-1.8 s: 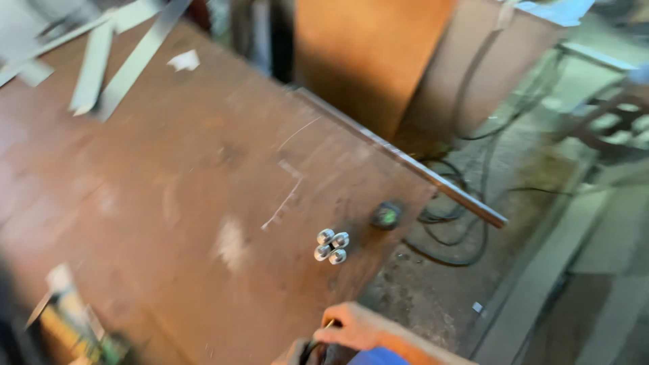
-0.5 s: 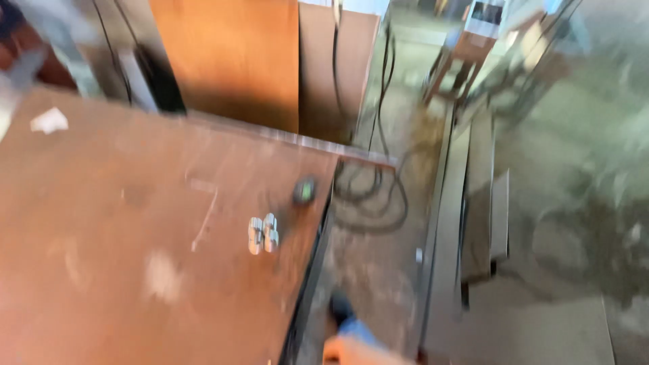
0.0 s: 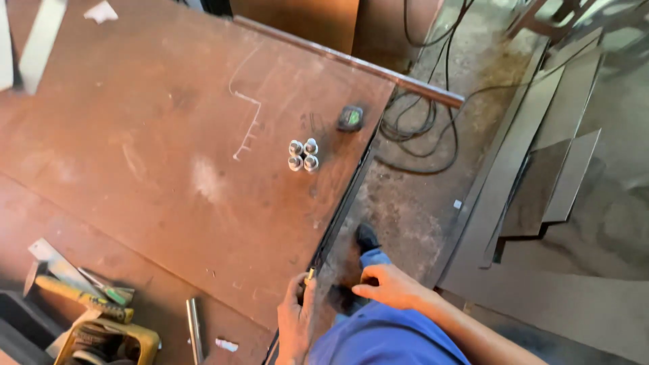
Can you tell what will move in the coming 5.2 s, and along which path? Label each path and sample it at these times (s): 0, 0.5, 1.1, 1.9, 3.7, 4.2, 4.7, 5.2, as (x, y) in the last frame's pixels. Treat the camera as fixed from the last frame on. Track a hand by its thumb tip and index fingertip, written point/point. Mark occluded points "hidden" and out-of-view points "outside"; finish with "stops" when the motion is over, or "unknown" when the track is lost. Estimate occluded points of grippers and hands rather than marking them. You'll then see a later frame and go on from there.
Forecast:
steel tube with brass fitting: (304, 288) (308, 284) (332, 271) (302, 225) (364, 229) (360, 223) (349, 234) (343, 241)
left hand: (309, 282)/(308, 277) (288, 266)/(295, 273) (315, 257)/(331, 262) (311, 224)/(306, 223) (367, 226)/(360, 228) (364, 221)/(360, 227) (352, 229)/(352, 236) (347, 237)/(347, 245)
right hand: (356, 293)/(364, 289) (327, 299)/(329, 290) (342, 296)/(349, 295) (435, 287)/(438, 284) unknown

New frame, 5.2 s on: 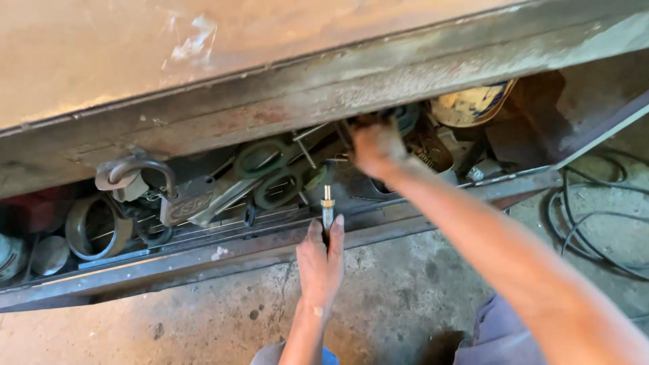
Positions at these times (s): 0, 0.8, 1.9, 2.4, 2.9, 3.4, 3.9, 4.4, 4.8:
steel tube with brass fitting: (328, 221) (304, 224) (290, 226) (288, 227) (283, 227) (287, 228) (286, 227) (296, 229) (294, 229)
large silver hex bolt: (394, 176) (394, 176) (394, 176) (394, 176) (394, 176) (394, 176) (422, 121) (369, 179) (369, 179)
left hand: (339, 222)/(329, 238) (310, 222)/(308, 235) (299, 222)/(303, 238) (296, 224)/(303, 237) (293, 225)/(301, 242) (296, 225)/(303, 241) (296, 225)/(303, 244) (307, 227)/(311, 245) (304, 228)/(310, 242)
right hand: (347, 159)/(341, 117) (326, 153)/(309, 111) (359, 115)/(364, 98) (324, 158)/(346, 132) (413, 135)/(418, 125) (392, 156)/(407, 149) (417, 152)/(435, 138) (390, 137)/(397, 136) (394, 150)/(403, 140)

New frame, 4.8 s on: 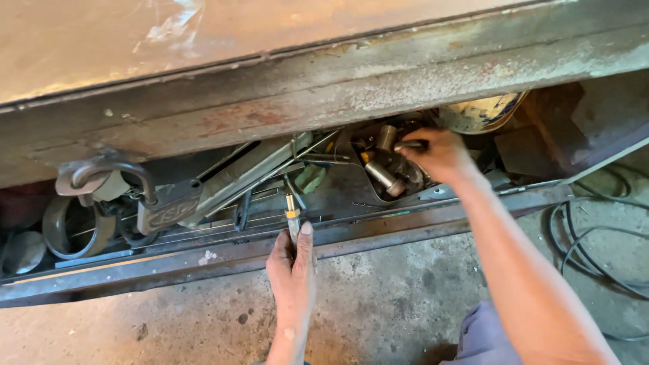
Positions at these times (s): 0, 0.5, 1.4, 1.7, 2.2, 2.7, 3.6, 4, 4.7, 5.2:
steel tube with brass fitting: (295, 229) (313, 245) (298, 249) (294, 252) (298, 249) (302, 245) (318, 254) (293, 253) (253, 273) (250, 272)
short metal sleeve: (411, 146) (352, 216) (331, 223) (330, 229) (328, 234) (322, 229) (332, 240) (326, 234) (333, 272) (330, 269)
left hand: (306, 229)/(311, 243) (347, 239)/(340, 228) (320, 240)/(323, 224) (323, 245)/(317, 224) (337, 246)/(328, 225) (328, 238)/(326, 225) (333, 247)/(323, 236) (320, 236)/(324, 234) (216, 256)/(251, 264) (215, 257)/(250, 265)
right hand: (400, 154)/(409, 144) (362, 226)/(348, 207) (343, 237)/(330, 216) (342, 240)/(332, 218) (344, 246)/(334, 226) (341, 247)/(337, 222) (334, 231)/(345, 227) (334, 256)/(336, 242) (343, 293)/(341, 278) (339, 288)/(336, 275)

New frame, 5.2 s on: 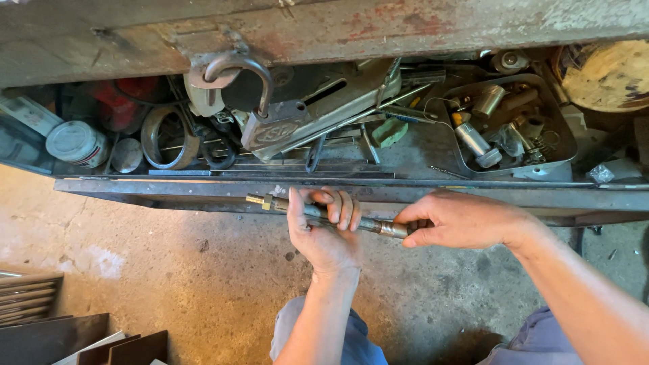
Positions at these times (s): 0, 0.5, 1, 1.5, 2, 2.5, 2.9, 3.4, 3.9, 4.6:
steel tube with brass fitting: (319, 213) (323, 210) (339, 196) (339, 193) (336, 197) (357, 190) (361, 193) (360, 194) (345, 193) (347, 194)
short metal sleeve: (393, 229) (396, 222) (426, 177) (422, 175) (422, 179) (404, 182) (403, 184) (400, 196) (401, 189) (405, 183)
left hand: (289, 191)/(321, 206) (292, 191)/(325, 201) (375, 197)/(366, 181) (368, 193)/(359, 181) (371, 196)/(363, 183) (374, 195)/(381, 194) (397, 204)/(399, 197) (378, 194)/(396, 213) (374, 195)/(383, 192) (384, 199)/(390, 194)
right hand: (401, 249)/(397, 237) (402, 242)/(392, 228) (431, 193)/(422, 168) (425, 194)/(421, 166) (427, 195)/(422, 168) (414, 199)/(405, 184) (414, 195)/(403, 186) (421, 196)/(406, 181) (416, 204)/(401, 168) (409, 199)/(410, 176)

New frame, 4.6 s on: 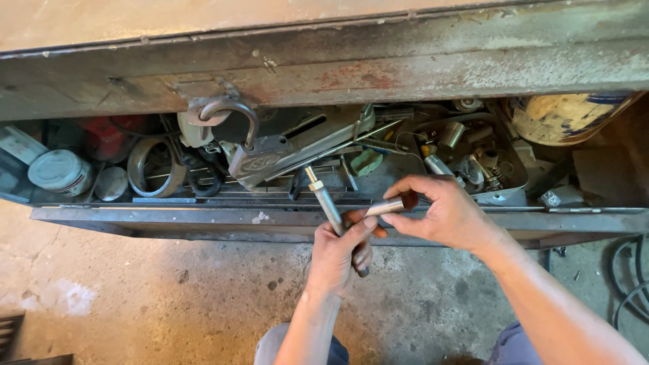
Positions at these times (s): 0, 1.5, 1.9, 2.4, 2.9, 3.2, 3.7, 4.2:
steel tube with brass fitting: (334, 216) (309, 216) (316, 217) (324, 220) (341, 213) (341, 214) (334, 220) (332, 220)
short metal sleeve: (386, 206) (361, 202) (365, 204) (374, 199) (380, 198) (379, 203) (380, 209) (376, 208)
left hand: (367, 221)/(374, 216) (348, 212)/(338, 199) (350, 214)/(347, 212) (357, 219)/(357, 221) (355, 212)/(363, 224) (361, 216)/(364, 216) (362, 219)/(363, 207) (359, 218)/(361, 204)
right hand: (391, 221)/(391, 199) (368, 215)/(376, 196) (370, 215)/(375, 194) (378, 207)/(368, 185) (385, 206)/(371, 189) (382, 214)/(373, 191) (380, 223)/(380, 200) (377, 222)/(377, 200)

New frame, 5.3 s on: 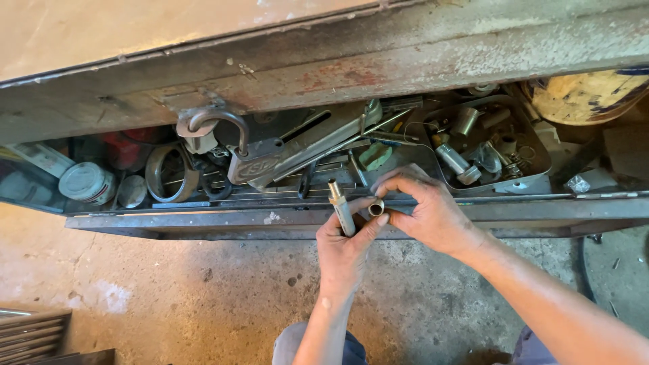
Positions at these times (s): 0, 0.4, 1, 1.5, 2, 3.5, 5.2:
short metal sleeve: (376, 208) (386, 192) (460, 145) (458, 144) (458, 144) hidden hidden
large silver hex bolt: (457, 164) (457, 164) (457, 164) (545, 98) (524, 121) hidden hidden
left hand: (383, 220)/(374, 202) (367, 210)/(362, 199) (356, 205)/(359, 228) (355, 205)/(357, 227) (355, 205)/(358, 226) (360, 209)/(363, 223) unknown
right hand: (383, 214)/(382, 192) (386, 204)/(389, 181) (441, 173)/(455, 159) (527, 119)/(544, 118) (506, 131)/(522, 116) (498, 166)/(515, 158) (435, 206)/(422, 207)

